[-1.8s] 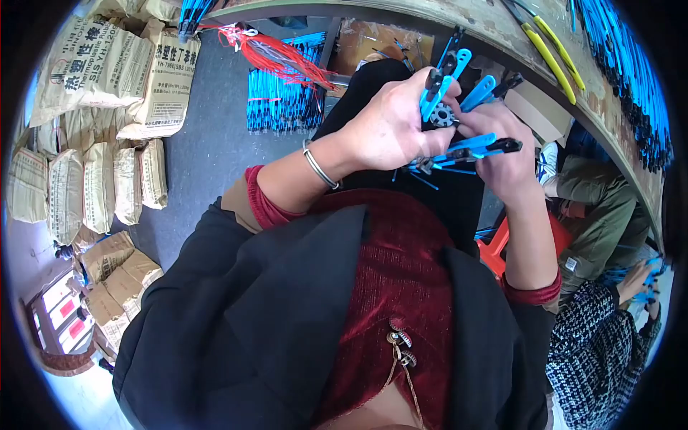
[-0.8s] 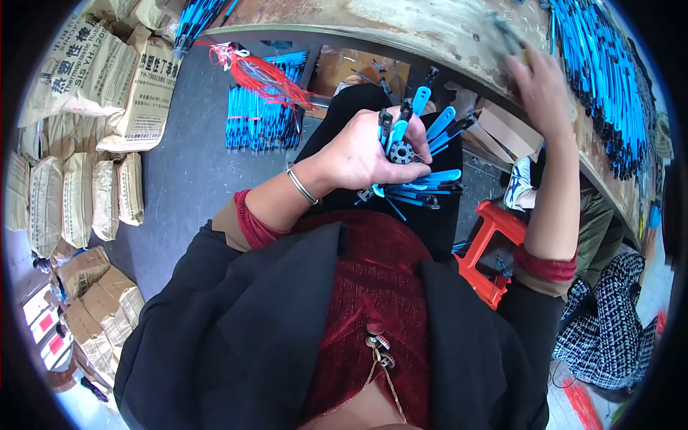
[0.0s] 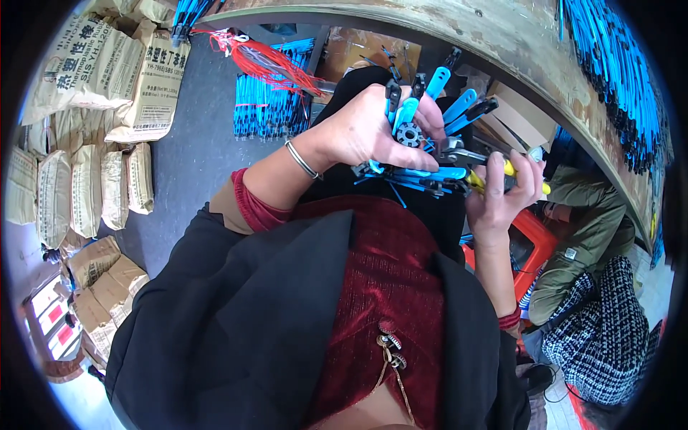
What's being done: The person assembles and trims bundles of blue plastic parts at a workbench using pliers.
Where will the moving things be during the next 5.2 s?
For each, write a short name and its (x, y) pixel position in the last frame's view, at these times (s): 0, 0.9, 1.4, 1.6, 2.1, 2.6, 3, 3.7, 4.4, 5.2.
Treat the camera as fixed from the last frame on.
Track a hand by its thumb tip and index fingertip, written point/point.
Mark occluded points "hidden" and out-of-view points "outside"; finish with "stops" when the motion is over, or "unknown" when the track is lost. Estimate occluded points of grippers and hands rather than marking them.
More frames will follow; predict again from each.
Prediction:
blue rib assembly with gray hub: (417, 140) (417, 118) (420, 160) (416, 144) (414, 133) (413, 134) (417, 139) (417, 137) (413, 132) (415, 138)
yellow-handled pliers: (489, 168) (463, 150) (459, 213) (455, 193) (455, 184) (461, 178) (458, 205) (460, 192) (458, 189) (465, 194)
left hand: (428, 170)/(438, 134) (438, 149)/(436, 115) (421, 189)/(439, 156) (416, 183)/(431, 149) (418, 177)/(434, 143) (421, 176)/(431, 141) (419, 190)/(436, 154) (426, 180)/(431, 145) (425, 167)/(426, 138) (425, 171)/(430, 146)
right hand: (483, 168)/(493, 152) (467, 150)/(475, 138) (464, 248)/(454, 203) (450, 237)/(451, 181) (454, 221)/(457, 174) (459, 245)/(446, 206) (471, 253)/(437, 212) (454, 206)/(452, 170) (466, 220)/(459, 188) (476, 222)/(470, 194)

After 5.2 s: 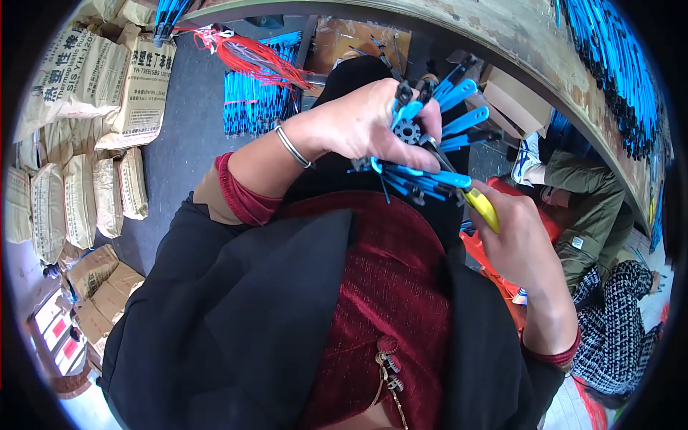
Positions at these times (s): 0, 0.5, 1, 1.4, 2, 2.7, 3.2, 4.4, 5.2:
blue rib assembly with gray hub: (415, 135) (377, 21) outside outside outside stops
yellow-handled pliers: (467, 189) (589, 127) (521, 69) (499, 4) (513, 12) stops
bunch of blue ribs with black tips: hidden hidden hidden hidden hidden hidden (600, 41) outside outside
left hand: (425, 168)/(429, 141) outside unknown
right hand: (479, 219)/(472, 190) (566, 159)/(567, 150) (525, 98)/(531, 69) (506, 35)/(526, 13) unknown

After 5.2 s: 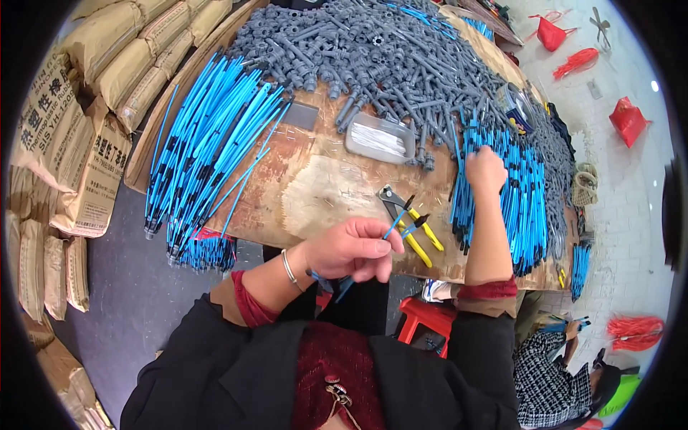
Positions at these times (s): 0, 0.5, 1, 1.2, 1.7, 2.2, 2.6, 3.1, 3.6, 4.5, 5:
bunch of blue ribs with black tips: (371, 249) (366, 241) (364, 246) (368, 238) (377, 241) (369, 242) (357, 244) (354, 245) (366, 237) (377, 251) (374, 271)
left hand: (381, 251)/(392, 253) (370, 213)/(380, 212) (362, 209)/(374, 209) (365, 199)/(382, 202) (390, 220)/(399, 191) (380, 239)/(387, 227) (361, 232)/(370, 227) (355, 213)/(366, 212) (374, 207)/(379, 186) (381, 220)/(384, 211) (386, 271)/(393, 261)
right hand: (476, 155)/(485, 158) (478, 139)/(484, 152) (573, 140)/(559, 143) (438, 245)/(436, 252) (443, 167)/(439, 172) (459, 165)/(468, 166) (463, 162)/(466, 165) (505, 142)/(504, 140) (413, 252)/(408, 239) (408, 310)/(411, 287) (454, 174)/(466, 175)

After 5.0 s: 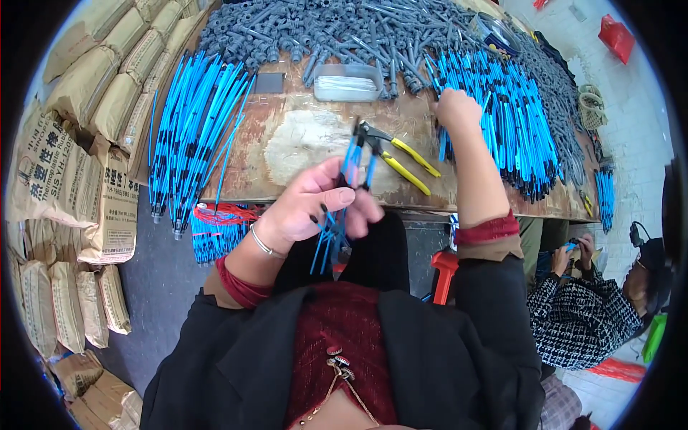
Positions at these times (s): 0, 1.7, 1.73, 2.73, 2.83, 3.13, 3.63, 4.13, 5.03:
bunch of blue ribs with black tips: (346, 193) (333, 158) (336, 159) (341, 160) (331, 157) (335, 166) (326, 168) stops
left hand: (358, 190)/(365, 180) (331, 144)/(336, 129) (330, 148)/(336, 132) (327, 145)/(337, 130) (326, 148)/(335, 132) (338, 168)/(347, 157) (329, 168)/(335, 155) (325, 147)/(336, 141) (297, 128)/(327, 141)
right hand: (436, 102)/(449, 102) (393, 135)/(396, 138) (401, 119)/(405, 117) (372, 171)/(380, 172) (392, 127)/(398, 129) (439, 82)/(451, 81) (445, 84)/(449, 83) (475, 12)/(473, 0) (385, 189)/(374, 181)

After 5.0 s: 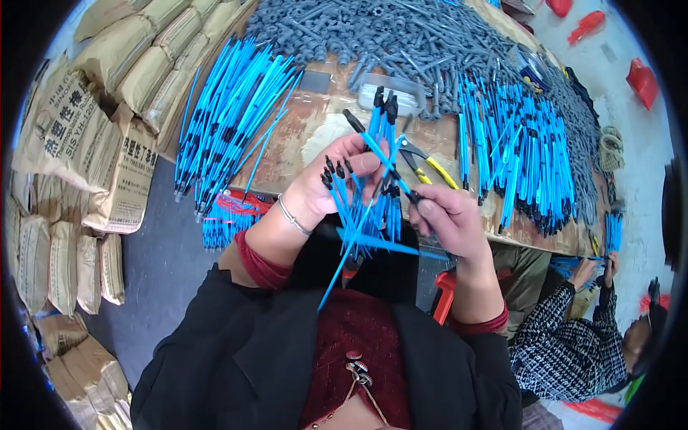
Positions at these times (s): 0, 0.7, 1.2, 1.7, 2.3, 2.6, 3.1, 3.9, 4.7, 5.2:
bunch of blue ribs with black tips: (374, 177) (364, 186) (379, 197) (392, 191) (386, 192) (377, 198) (385, 203) (392, 230) (372, 236) (353, 202)
left hand: (350, 132)/(376, 150) (355, 157)/(361, 152) (363, 167)/(373, 165) (362, 152)/(385, 157) (394, 170)/(402, 161) (383, 174)/(393, 164) (391, 181)/(403, 172) (412, 237)/(415, 218) (394, 208)/(398, 190) (370, 208)/(374, 194)
right hand: (423, 205)/(413, 196) (445, 114)/(449, 112) (465, 86)/(471, 86) (424, 194)/(416, 190) (409, 194)/(410, 191) (426, 219)/(423, 213) (424, 204)/(427, 198) (414, 225)/(411, 218) (324, 368)/(304, 351) (369, 298)/(362, 272)

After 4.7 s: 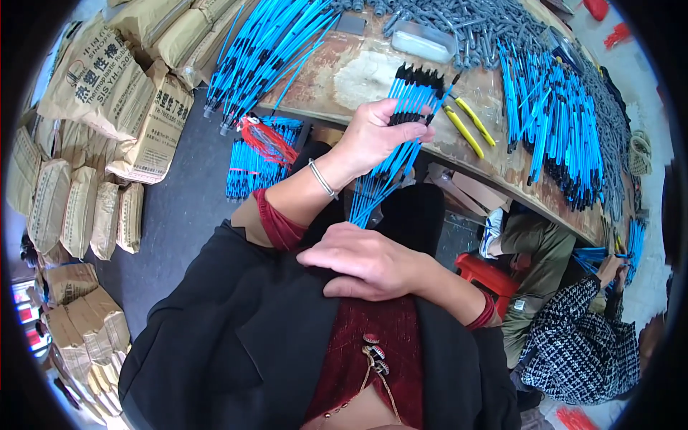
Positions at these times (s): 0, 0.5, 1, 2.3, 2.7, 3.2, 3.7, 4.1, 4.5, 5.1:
bunch of blue ribs with black tips: (396, 140) (380, 120) (365, 180) (375, 129) (377, 128) (383, 125) stops
thin metal wire: hidden hidden hidden (413, 53) (447, 89) (423, 95) stops
left hand: (420, 128)/(425, 111) (396, 127)/(401, 115) (391, 172)/(400, 165) (389, 119)/(396, 114) (393, 122)/(403, 115) (394, 124)/(405, 118) stops
right hand: (324, 292)/(304, 261) (387, 191)/(381, 152) (366, 139)/(356, 125) (407, 60)/(394, 66) (428, 106)/(422, 101) (436, 105)/(436, 95) (438, 101)/(436, 90) stops

